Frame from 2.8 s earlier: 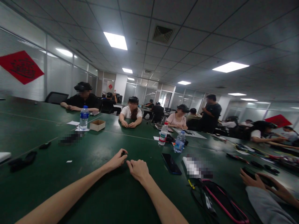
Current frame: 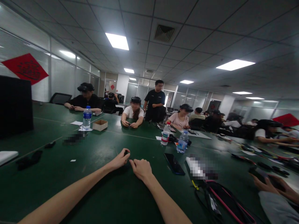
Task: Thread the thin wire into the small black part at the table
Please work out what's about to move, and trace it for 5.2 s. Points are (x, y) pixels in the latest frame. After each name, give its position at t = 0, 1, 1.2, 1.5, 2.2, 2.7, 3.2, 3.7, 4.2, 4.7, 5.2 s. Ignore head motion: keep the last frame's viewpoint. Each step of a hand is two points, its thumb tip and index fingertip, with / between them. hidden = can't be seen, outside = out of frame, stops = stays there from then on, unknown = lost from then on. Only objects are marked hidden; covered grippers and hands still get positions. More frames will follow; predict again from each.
thin wire: (129, 159) (132, 156) (131, 155) (131, 155) (132, 156) (133, 156) (132, 151) (131, 155) (130, 154) (131, 158) (131, 159)
left hand: (130, 153)/(130, 153) (128, 155)/(127, 150) (127, 156)/(127, 150) (126, 155)/(126, 152) (127, 155)/(129, 156) (126, 156)/(129, 157) (127, 153)/(128, 156) (126, 149)/(127, 156) (128, 149)/(127, 156) (131, 154)/(128, 159) (131, 155)/(129, 160)
right hand: (131, 161)/(134, 166) (134, 158)/(136, 163) (134, 158)/(136, 163) (134, 158)/(136, 164) (134, 158)/(136, 164) (135, 158)/(136, 162) (134, 158)/(133, 154) (134, 160)/(133, 157) (134, 160)/(133, 159) (134, 158)/(136, 164) (133, 160)/(136, 166)

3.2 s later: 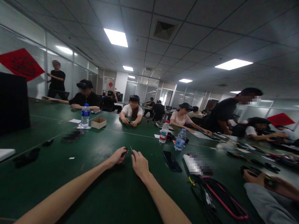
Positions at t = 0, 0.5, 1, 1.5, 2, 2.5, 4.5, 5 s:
thin wire: (131, 149) (130, 152) (129, 151) (130, 156) (130, 156) (124, 161) (127, 158) (126, 157)
right hand: (133, 155)/(132, 151) (132, 157)/(131, 154) (133, 157)/(132, 156) (132, 156)/(135, 161) (131, 157)/(135, 163) (126, 161)/(131, 166) (129, 158)/(131, 161) (127, 158)/(130, 161)

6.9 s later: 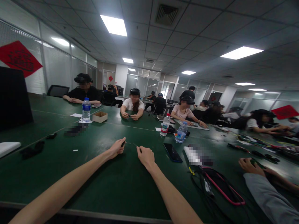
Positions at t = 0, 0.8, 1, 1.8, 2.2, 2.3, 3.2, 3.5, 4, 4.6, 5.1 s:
small black part: (123, 144) (125, 143) (126, 143) (131, 149) stops
thin wire: (135, 145) (134, 145) (134, 145) (134, 147) (133, 147) (134, 148) (131, 150) (130, 151) stops
left hand: (126, 137)/(125, 143) (127, 138)/(124, 145) (128, 139)/(125, 146) (133, 155)/(134, 151) (132, 151)/(130, 149) (131, 149)/(130, 148) (132, 143)/(131, 148) stops
right hand: (137, 148)/(139, 151) (137, 148)/(138, 152) (136, 148)/(138, 152) (133, 148)/(134, 149) (133, 149)/(134, 148) (133, 148)/(135, 147) (131, 151)/(133, 150) (131, 153)/(132, 152) stops

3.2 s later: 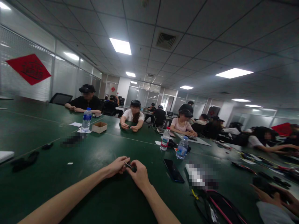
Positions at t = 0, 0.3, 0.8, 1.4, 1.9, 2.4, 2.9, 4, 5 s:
thin wire: (128, 166) (127, 166) (126, 168) (126, 167) (126, 166) (126, 167) (125, 167) (130, 157) (127, 166)
left hand: (130, 158)/(129, 163) (130, 158)/(128, 164) (130, 157)/(129, 164) (130, 157)/(129, 165) (130, 157)/(129, 165) (129, 155)/(128, 167) (127, 152)/(127, 164) (125, 150)/(125, 159) (125, 151)/(125, 160)

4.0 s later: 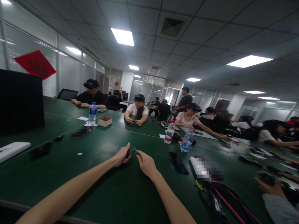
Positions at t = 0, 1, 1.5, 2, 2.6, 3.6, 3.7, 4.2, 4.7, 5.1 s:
small black part: (128, 152) (128, 154) (129, 155) (129, 154) (131, 158) (127, 152) stops
thin wire: (135, 149) (133, 158) (132, 158) (131, 158) (140, 152) (131, 155) (131, 155) (131, 156) stops
left hand: (130, 143)/(131, 152) (130, 144)/(131, 152) (131, 145)/(130, 154) (131, 145)/(130, 154) (135, 148)/(133, 157) (129, 143)/(129, 153) stops
right hand: (138, 155)/(136, 153) (135, 159)/(137, 162) (134, 160)/(137, 163) (134, 159)/(136, 163) (143, 154)/(143, 158) (134, 159)/(133, 157) (133, 159)/(134, 157) (133, 159)/(135, 160) stops

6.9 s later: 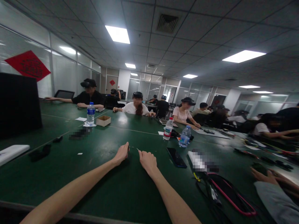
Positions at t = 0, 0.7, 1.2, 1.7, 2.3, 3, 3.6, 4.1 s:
thin wire: (137, 149) (131, 154) stops
right hand: (139, 152)/(142, 157) (133, 156)/(136, 159) (133, 156)/(137, 160) (135, 159)/(132, 155) (135, 157)/(138, 159) stops

